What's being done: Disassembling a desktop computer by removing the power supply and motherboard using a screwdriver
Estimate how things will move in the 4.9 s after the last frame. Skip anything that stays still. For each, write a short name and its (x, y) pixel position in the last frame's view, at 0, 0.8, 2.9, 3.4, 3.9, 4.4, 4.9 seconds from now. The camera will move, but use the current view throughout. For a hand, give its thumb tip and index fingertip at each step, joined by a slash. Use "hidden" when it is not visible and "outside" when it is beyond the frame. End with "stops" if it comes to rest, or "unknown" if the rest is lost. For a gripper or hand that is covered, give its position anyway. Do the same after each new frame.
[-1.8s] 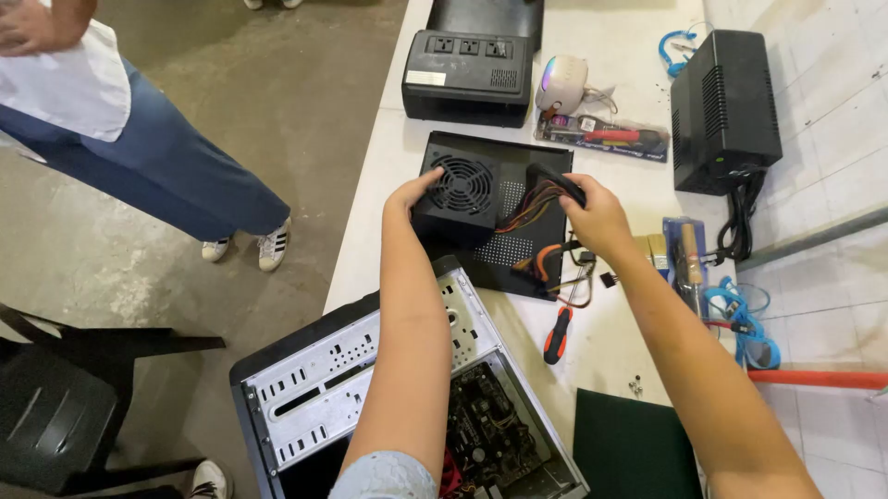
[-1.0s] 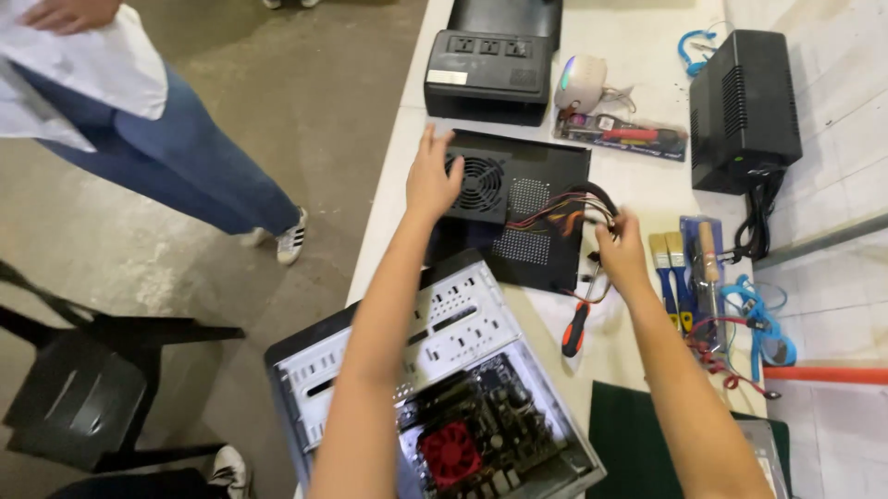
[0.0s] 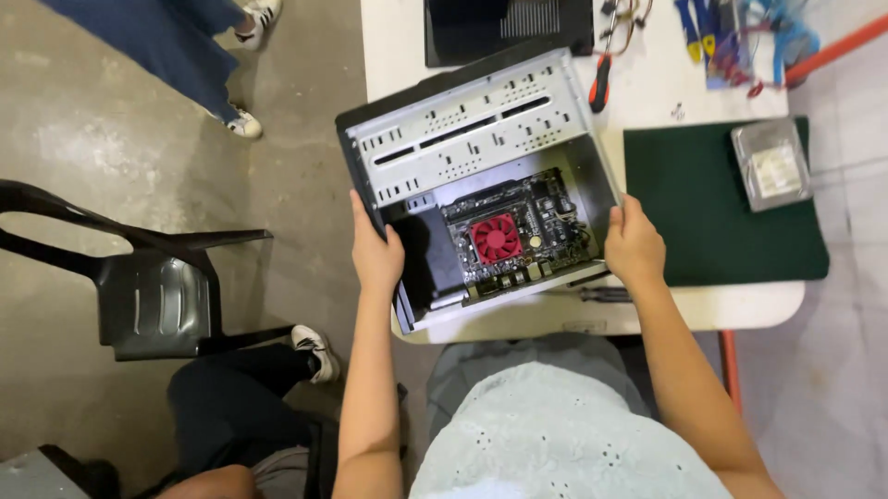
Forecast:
open desktop computer case: (481, 187) (495, 201) (502, 198) stops
long black-handled screwdriver: (599, 294) hidden (780, 331) (543, 233) (492, 202) (488, 213) (479, 209)
left hand: (387, 228)/(349, 190) (505, 243)/(517, 229) (471, 247)/(459, 231) (431, 206)/(436, 205) (446, 228)/(448, 234) (458, 214)/(464, 220) (462, 211)/(464, 216)
right hand: (618, 211)/(617, 202) (623, 268)/(627, 249) (804, 334)/(841, 348) (557, 258)/(571, 234) (489, 209)/(507, 191) (484, 216)/(499, 198) (476, 216)/(488, 197)

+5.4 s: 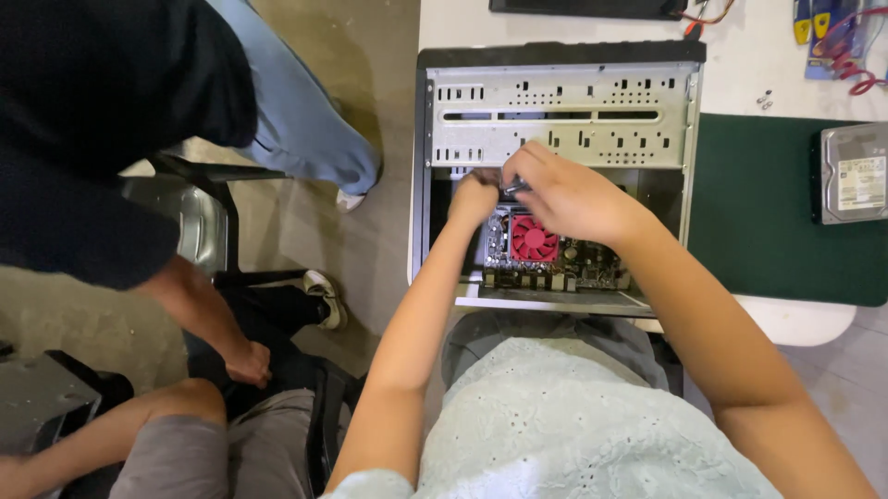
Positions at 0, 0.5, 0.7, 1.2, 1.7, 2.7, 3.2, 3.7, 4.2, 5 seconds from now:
long black-handled screwdriver: (511, 186) (492, 177) (491, 177) (487, 179) (492, 175) (519, 166) (507, 180) (505, 158) (518, 164) (518, 171)
left hand: (499, 187)/(496, 189) (490, 195)/(482, 130) (516, 188)/(496, 155) (509, 184)/(493, 158) (516, 193)/(495, 161) (506, 196)/(502, 172) (505, 193)/(513, 159) (496, 179)/(502, 148) (505, 198)/(510, 151) (518, 186)/(510, 163)
right hand: (519, 191)/(512, 182) (478, 197)/(490, 150) (479, 201)/(480, 170) (475, 205)/(486, 169) (476, 195)/(484, 166) (498, 187)/(524, 149) (483, 207)/(505, 138) (513, 185)/(515, 134) (511, 180)/(520, 139) (488, 189)/(518, 158)

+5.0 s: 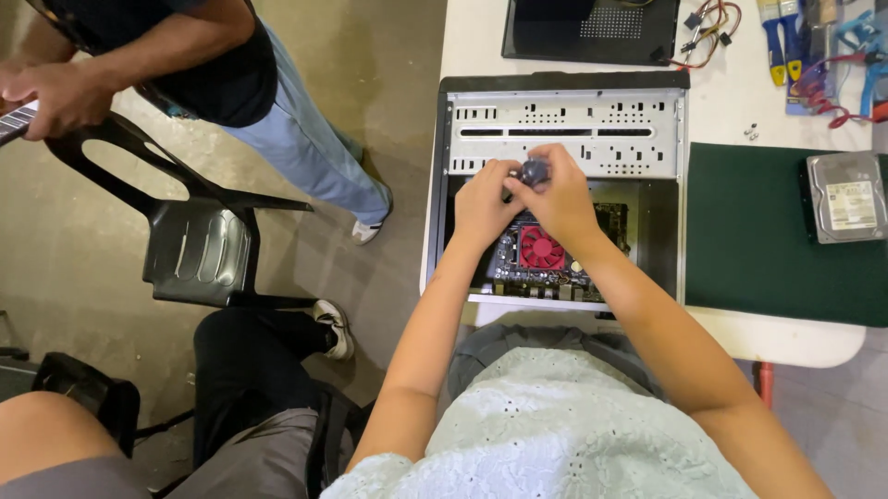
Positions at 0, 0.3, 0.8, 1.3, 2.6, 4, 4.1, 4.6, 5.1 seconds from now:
long black-handled screwdriver: (529, 175) (550, 164) (700, 160) outside outside (659, 246) (618, 253) (551, 252) (540, 264)
left hand: (528, 192)/(521, 169) (492, 189)/(497, 182) (529, 214)/(539, 196) (684, 154)/(691, 155) (804, 82)/(816, 72) (493, 224)/(490, 212) (500, 220)/(508, 208) (511, 242)/(529, 233) (521, 262)/(532, 255)
right hand: (502, 187)/(529, 160) (537, 170)/(558, 143) (735, 141)/(765, 122) outside outside (662, 254)/(706, 233) (610, 267)/(645, 243) (541, 258)/(556, 239) (533, 270)/(542, 248)

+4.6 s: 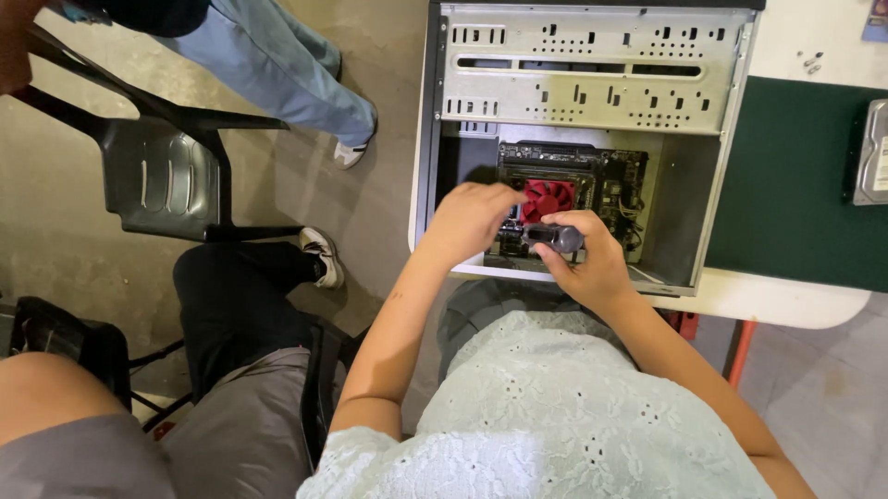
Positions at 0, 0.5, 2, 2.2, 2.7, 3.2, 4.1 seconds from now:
long black-handled screwdriver: (549, 236) (535, 243) (517, 231) (514, 237) (521, 233) (531, 228) (510, 226)
left hand: (503, 210)/(525, 201) (513, 236)/(527, 229) (538, 243)/(538, 199) (513, 246)/(531, 179) (518, 245)/(536, 212) (515, 240)/(531, 208) (521, 245)/(528, 209)
right hand: (537, 243)/(556, 220) (527, 254)/(539, 230) (511, 246)/(514, 219) (546, 247)/(513, 244) (534, 247)/(506, 226) (538, 246)/(516, 210) (504, 248)/(505, 210)

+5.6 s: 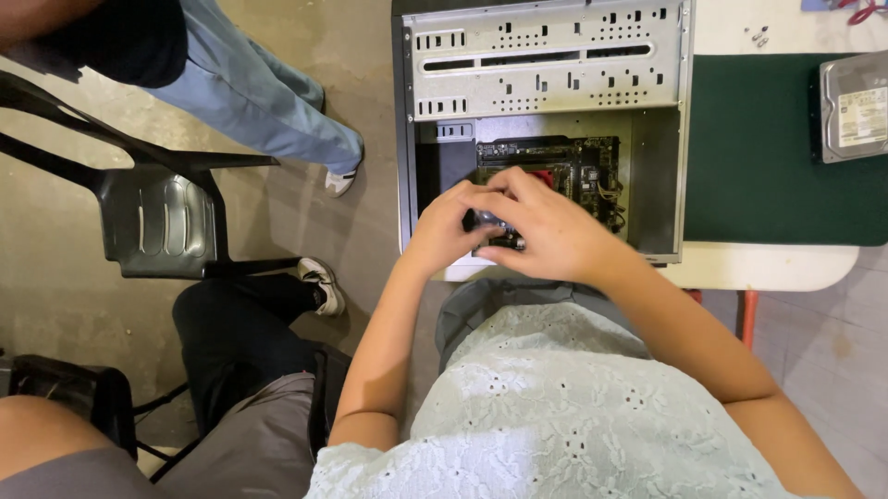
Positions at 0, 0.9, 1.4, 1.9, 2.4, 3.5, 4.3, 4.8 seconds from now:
long black-handled screwdriver: (484, 220) (488, 228) (489, 216) (486, 212) (482, 221) (489, 192) (498, 214) (499, 202)
left hand: (500, 234)/(495, 197) (510, 245)/(505, 212) (499, 234)/(498, 200) (496, 226)/(497, 197) (509, 244)/(499, 196) (487, 218)/(493, 184) (509, 235)/(502, 203) (502, 231)/(497, 195)
right hand: (482, 252)/(466, 202) (511, 215)/(470, 219) (481, 232)/(476, 200) (473, 232)/(482, 192) (495, 222)/(467, 205) (490, 202)/(477, 174) (497, 242)/(474, 196) (483, 225)/(482, 179)

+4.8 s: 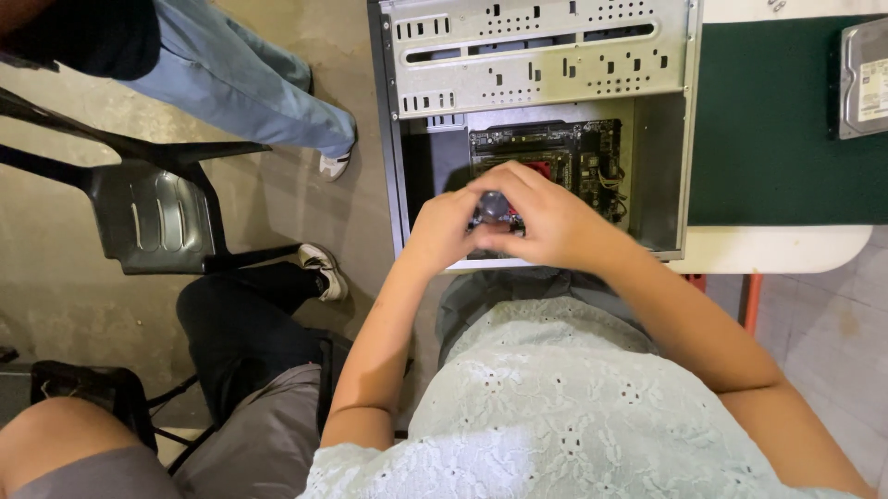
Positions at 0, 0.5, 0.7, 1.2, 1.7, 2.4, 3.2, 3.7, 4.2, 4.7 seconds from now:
long black-handled screwdriver: (493, 208) (660, 204) (677, 199) (658, 199) (658, 195) (640, 223) (640, 212) (636, 220) (637, 213) (646, 204)
left hand: (497, 232)/(491, 195) (624, 218)/(654, 205) (633, 216)/(655, 210) (615, 211)/(652, 188) (612, 211)/(650, 190) (611, 226)/(652, 208) (632, 237)/(646, 200) (609, 241)/(631, 210) (619, 231)/(641, 203) (625, 226)/(645, 194)
right hand: (474, 241)/(472, 191) (653, 212)/(662, 170) (678, 197)/(688, 170) (654, 188)/(672, 167) (649, 190)/(668, 169) (638, 226)/(659, 205) (639, 216)/(645, 171) (624, 234)/(634, 190) (640, 228)/(644, 187) (625, 222)/(670, 156)

